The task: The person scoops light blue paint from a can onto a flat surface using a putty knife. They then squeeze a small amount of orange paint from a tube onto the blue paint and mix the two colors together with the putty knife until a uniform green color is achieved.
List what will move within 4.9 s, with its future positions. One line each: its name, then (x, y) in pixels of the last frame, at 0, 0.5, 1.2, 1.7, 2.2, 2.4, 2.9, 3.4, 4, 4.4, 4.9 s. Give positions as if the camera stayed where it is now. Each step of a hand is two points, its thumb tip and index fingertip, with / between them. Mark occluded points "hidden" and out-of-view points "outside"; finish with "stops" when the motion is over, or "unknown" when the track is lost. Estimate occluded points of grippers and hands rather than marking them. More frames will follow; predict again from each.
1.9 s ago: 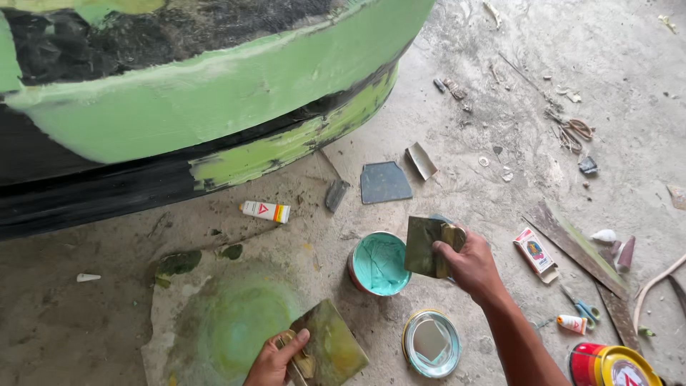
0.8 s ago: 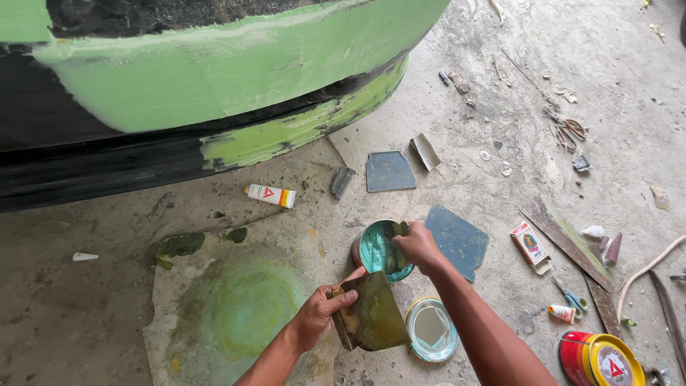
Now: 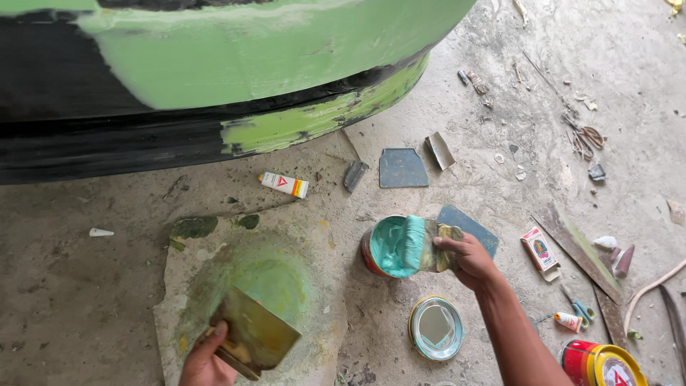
wide yellow-stained putty knife: (253, 332) (120, 339) (146, 322) (150, 330) (154, 338) (156, 341) (145, 344) (142, 340) (127, 344) (140, 335) (145, 333)
olive putty knife with wooden grip: (434, 246) (340, 260) (283, 339) (418, 240) (399, 244) (403, 244) (415, 236) (258, 305) (402, 236) (390, 246) (413, 245)
left hand: (223, 327)/(244, 308) (72, 358)/(96, 325) (104, 338)/(122, 317) unknown
right hand: (435, 247)/(433, 245) (347, 261)/(335, 257) (302, 364)/(283, 348) (424, 242)/(415, 237) (400, 244)/(400, 242) (406, 244)/(407, 243) (418, 237)/(414, 233) (274, 342)/(247, 327) (414, 241)/(411, 245) (402, 247)/(396, 247) (419, 244)/(419, 243)

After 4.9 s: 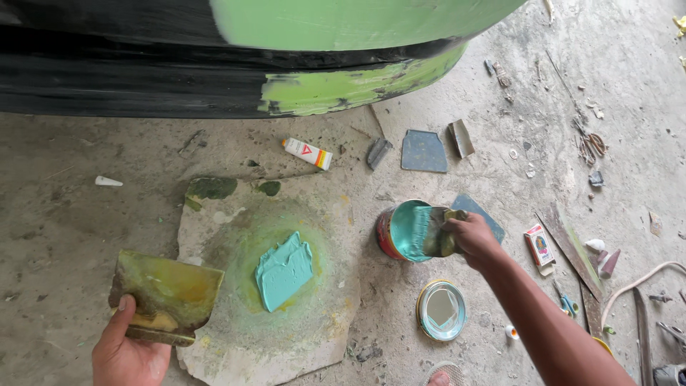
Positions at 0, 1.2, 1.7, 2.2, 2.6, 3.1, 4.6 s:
wide yellow-stained putty knife: (166, 297) (147, 300) (148, 296) (158, 288) (134, 289) (137, 285) (240, 298)
olive putty knife with wooden grip: (437, 232) (249, 265) (277, 262) (260, 298) (256, 259) (275, 283) (283, 253)
left hand: (128, 305)/(139, 286) (97, 318)/(125, 287) (103, 313)/(129, 287) (112, 304)/(133, 280) (82, 313)/(117, 281) (90, 314)/(96, 299) (222, 297)/(228, 258)
right hand: (445, 231)/(444, 230) (255, 302)/(250, 298) (299, 271)/(279, 256) (259, 294)/(256, 297) (284, 295)/(262, 271) (279, 302)/(260, 294) (321, 267)/(276, 272)

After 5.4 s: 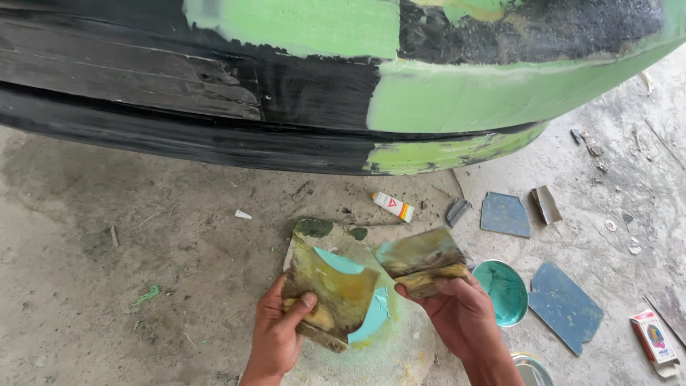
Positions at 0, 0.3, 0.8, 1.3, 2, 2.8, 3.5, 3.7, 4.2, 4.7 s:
wide yellow-stained putty knife: (329, 293) (338, 297) (341, 300) (343, 297) (390, 284) (369, 293) (352, 286) (355, 287) (346, 280) (358, 293)
olive putty knife with wooden grip: (422, 262) (419, 274) (424, 276) (416, 282) (469, 291) (460, 240) (451, 258) (443, 264) (452, 272) (466, 268)
left hand: (311, 299)/(304, 270) (316, 299)/(301, 271) (322, 301)/(320, 275) (322, 300)/(320, 274) (371, 289)/(383, 256) (352, 295)/(352, 270) (337, 291)/(332, 264) (341, 296)/(329, 269) (332, 290)/(331, 264) (338, 294)/(340, 269)
right hand: (432, 293)/(422, 269) (433, 297)/(423, 277) (438, 302)/(431, 291) (434, 305)/(428, 288) (451, 272)/(428, 254) (474, 249)/(472, 227) (461, 274)/(464, 255) (455, 279)/(459, 257) (463, 284)/(468, 269) (479, 280)/(487, 265)

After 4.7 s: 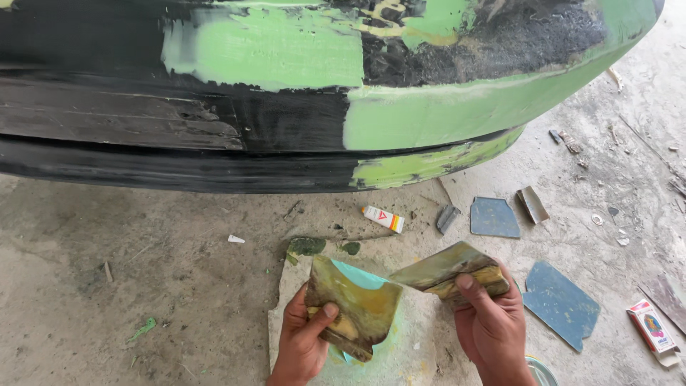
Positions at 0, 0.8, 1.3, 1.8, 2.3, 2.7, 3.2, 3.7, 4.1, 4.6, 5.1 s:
wide yellow-stained putty knife: (352, 307) (375, 306) (411, 304) (398, 293) (383, 290) (379, 286) (405, 304) (390, 302) (388, 301) (372, 306) (362, 291)
olive putty knife with wooden grip: (452, 274) (458, 273) (455, 290) (467, 295) (449, 331) (461, 298) (423, 279) (438, 290) (438, 273) (436, 271) (427, 277)
left hand: (332, 309)/(333, 284) (353, 309)/(354, 278) (391, 309)/(400, 273) (378, 300)/(386, 269) (361, 292)/(365, 259) (358, 292)/(362, 258) (379, 308)/(388, 278) (368, 305)/(374, 274) (367, 305)/(372, 284) (351, 308)/(352, 284) (345, 299)/(342, 271)
right hand: (465, 284)/(472, 269) (459, 278)/(457, 259) (442, 284)/(431, 265) (456, 286)/(434, 282) (431, 298)/(415, 284) (440, 296)/(418, 282) (416, 285)/(411, 279) (427, 279)/(422, 276) (440, 267)/(439, 264) (446, 272)/(457, 262) (437, 290)/(448, 279)

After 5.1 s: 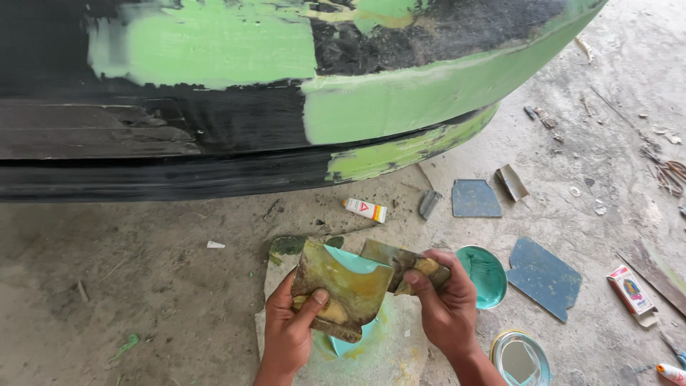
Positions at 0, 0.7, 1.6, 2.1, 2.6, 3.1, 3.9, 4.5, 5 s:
wide yellow-stained putty knife: (340, 288) (373, 307) (366, 328) (295, 313) (248, 312) (260, 310) (267, 307) (261, 307) (260, 307)
olive putty knife with wooden grip: (403, 268) (443, 295) (359, 258) (244, 287) (194, 297) (207, 293) stops
white tube of orange paste with yellow band: (366, 210) (366, 210) (366, 210) (351, 206) (378, 310) (373, 312) (378, 310) (376, 307) (382, 307)
left hand: (323, 299)/(318, 270) (352, 310)/(359, 283) (350, 340)/(341, 290) (278, 322)/(267, 303) (235, 328)/(222, 302) (252, 322)/(246, 302) (257, 319)/(249, 298) (252, 318)/(244, 296) (253, 318)/(243, 298)
right hand: (413, 281)/(424, 268) (421, 272)/(405, 271) (384, 267)/(389, 267) (356, 218)/(354, 201) (384, 324)/(394, 325) (379, 320)/(389, 325) (392, 319)/(396, 319) (385, 315)/(391, 314) (396, 319)/(397, 313)

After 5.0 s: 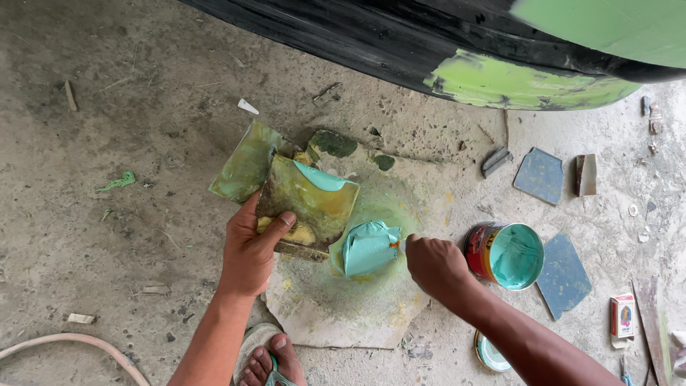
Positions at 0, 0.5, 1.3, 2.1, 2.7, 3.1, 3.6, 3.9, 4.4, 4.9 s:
wide yellow-stained putty knife: (305, 207) (302, 208) (350, 244) (329, 238) (339, 243) (359, 246) (345, 242) (344, 245) (476, 317) (353, 257)
olive putty knife with wooden grip: (249, 163) (241, 163) (320, 189) (295, 188) (309, 190) (334, 188) (319, 191) (317, 196) (456, 239) (471, 227)
red can of light blue putty: (506, 255) (506, 255) (506, 255) (506, 255) (506, 255) (524, 254) (550, 305) (573, 385) outside outside
round yellow can lid with metallic underside: (493, 352) (493, 352) (493, 352) (582, 323) (544, 261) (556, 257) (574, 308) outside outside outside
white tube of orange paste with yellow band: (404, 246) (423, 233) (437, 153) stops
left hand: (296, 217)/(285, 186) (289, 218)/(285, 186) (342, 251)/(332, 223) (318, 255)/(305, 221) (331, 255)/(318, 222) (349, 258)/(334, 229) (338, 252)/(329, 216) (348, 253)/(340, 219) (458, 316)/(460, 276) (343, 265)/(329, 228)
right hand: (422, 265)/(423, 260) (439, 241)/(439, 241) (550, 344)/(551, 333) (616, 363)/(604, 359) (535, 294)/(530, 289) (511, 292)/(561, 225) (535, 333)/(571, 275) outside/(610, 363) (546, 268)/(482, 261) (488, 248)/(485, 220)

